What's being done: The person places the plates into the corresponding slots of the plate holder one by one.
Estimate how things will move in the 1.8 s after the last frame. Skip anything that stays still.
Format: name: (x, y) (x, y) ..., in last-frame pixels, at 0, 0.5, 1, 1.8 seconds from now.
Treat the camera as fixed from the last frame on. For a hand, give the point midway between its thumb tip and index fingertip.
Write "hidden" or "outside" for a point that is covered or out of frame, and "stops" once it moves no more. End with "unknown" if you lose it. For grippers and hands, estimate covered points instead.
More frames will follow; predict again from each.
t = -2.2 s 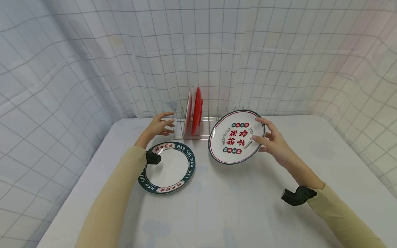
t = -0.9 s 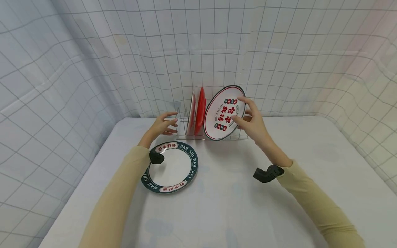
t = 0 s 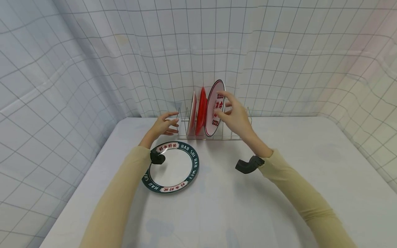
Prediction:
right hand: (210, 102) (204, 102) (204, 104) (201, 103)

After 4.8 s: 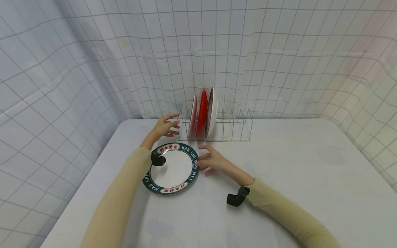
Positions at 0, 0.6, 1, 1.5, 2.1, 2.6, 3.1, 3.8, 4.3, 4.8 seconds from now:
white plate with green lettered rim: (171, 168) (171, 168) (172, 168) (179, 169) (189, 171) (198, 170) (213, 165) (241, 154) (249, 135) (246, 122)
right hand: (191, 155) (185, 159) (185, 160) (192, 160) (200, 163) (206, 157) (221, 149) (250, 142) (262, 125) (256, 113)

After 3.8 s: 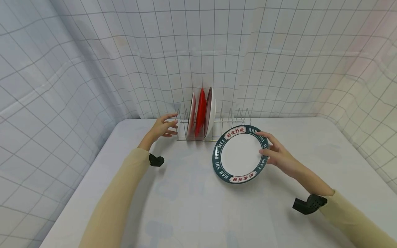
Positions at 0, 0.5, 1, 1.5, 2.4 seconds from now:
white plate with green lettered rim: (241, 154) (249, 135) (245, 122) (236, 116) (220, 112)
right hand: (250, 141) (261, 124) (255, 112) (243, 107) (216, 96)

